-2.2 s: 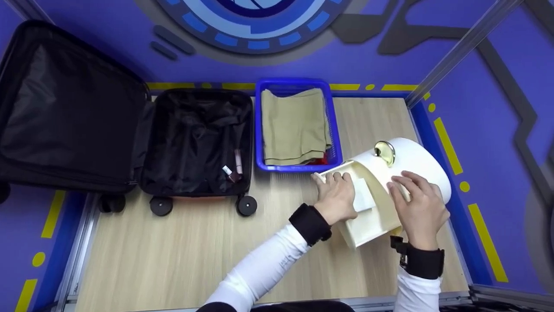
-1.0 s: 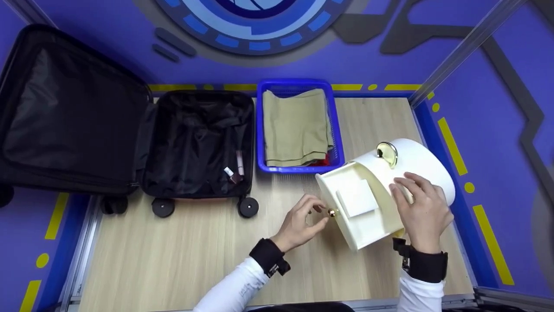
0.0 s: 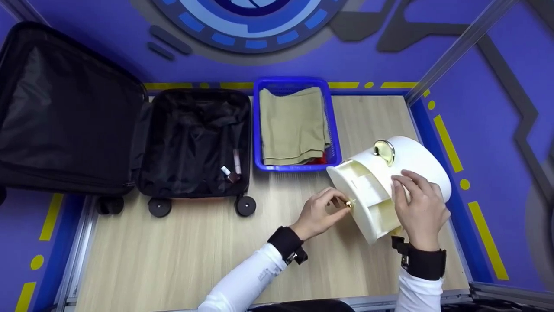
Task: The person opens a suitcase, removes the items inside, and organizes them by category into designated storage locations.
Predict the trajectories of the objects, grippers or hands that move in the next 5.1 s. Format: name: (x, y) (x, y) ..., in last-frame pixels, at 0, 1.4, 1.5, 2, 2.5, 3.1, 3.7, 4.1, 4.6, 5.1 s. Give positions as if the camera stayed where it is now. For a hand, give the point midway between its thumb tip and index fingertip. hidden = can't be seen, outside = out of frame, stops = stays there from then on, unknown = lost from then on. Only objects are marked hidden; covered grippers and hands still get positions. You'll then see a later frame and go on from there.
white top drawer with gold knob: (364, 201) (371, 192) stops
white middle drawer with gold knob: hidden hidden hidden (359, 202) (359, 202) (359, 205) (354, 210) stops
left hand: (350, 208) (368, 200) (364, 201) (359, 205) (360, 206) (350, 212) (332, 222) (327, 225) (307, 206) (250, 160)

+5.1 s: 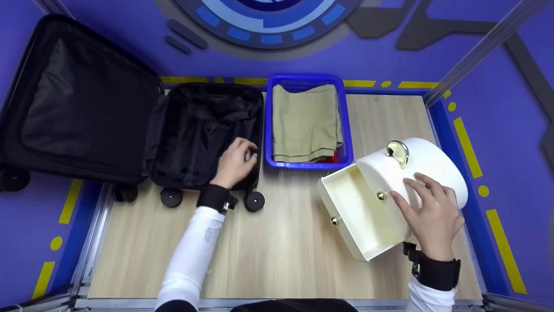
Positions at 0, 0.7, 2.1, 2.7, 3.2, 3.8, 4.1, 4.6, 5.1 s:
dark red nail polish bottle with white cap: (241, 169) (241, 170) (284, 148) (347, 180) (358, 202) (354, 206) stops
left hand: (260, 155) (246, 169) (288, 142) (351, 178) (360, 203) (348, 199) (347, 199) (355, 186) (332, 202)

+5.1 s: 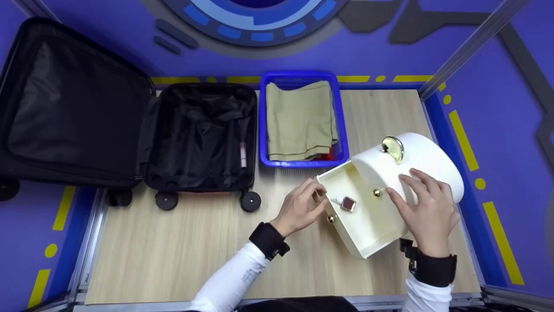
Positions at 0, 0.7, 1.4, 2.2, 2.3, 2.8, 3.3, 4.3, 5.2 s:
white middle drawer with gold knob: (356, 211) (356, 211) (359, 208) (367, 201) stops
left hand: (328, 200) (333, 223) (341, 218) (367, 205) (368, 205) (363, 204) (358, 208) (357, 210) (339, 219)

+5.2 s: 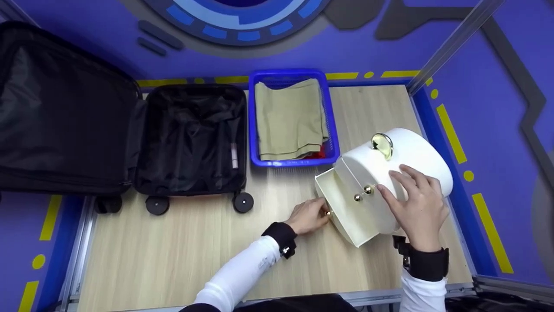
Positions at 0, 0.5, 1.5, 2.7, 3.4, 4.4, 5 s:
pink lip gloss tube: (234, 155) (234, 155) (234, 155) hidden (232, 128) (320, 177) hidden
left hand: (332, 216) (323, 221) (279, 168) (239, 156) (242, 134) (327, 184) (336, 216)

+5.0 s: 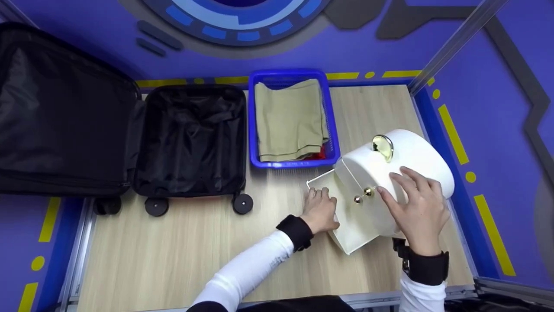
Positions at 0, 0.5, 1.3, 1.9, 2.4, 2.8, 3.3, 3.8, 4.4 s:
white bottom drawer with gold knob: (345, 218) (345, 218) (345, 218) (345, 218) (340, 214) (342, 213) (345, 209) (350, 203) (350, 201)
left hand: (336, 217) (336, 220) (328, 205) (312, 223) (321, 224) (325, 222) (336, 215) (351, 206) (326, 192)

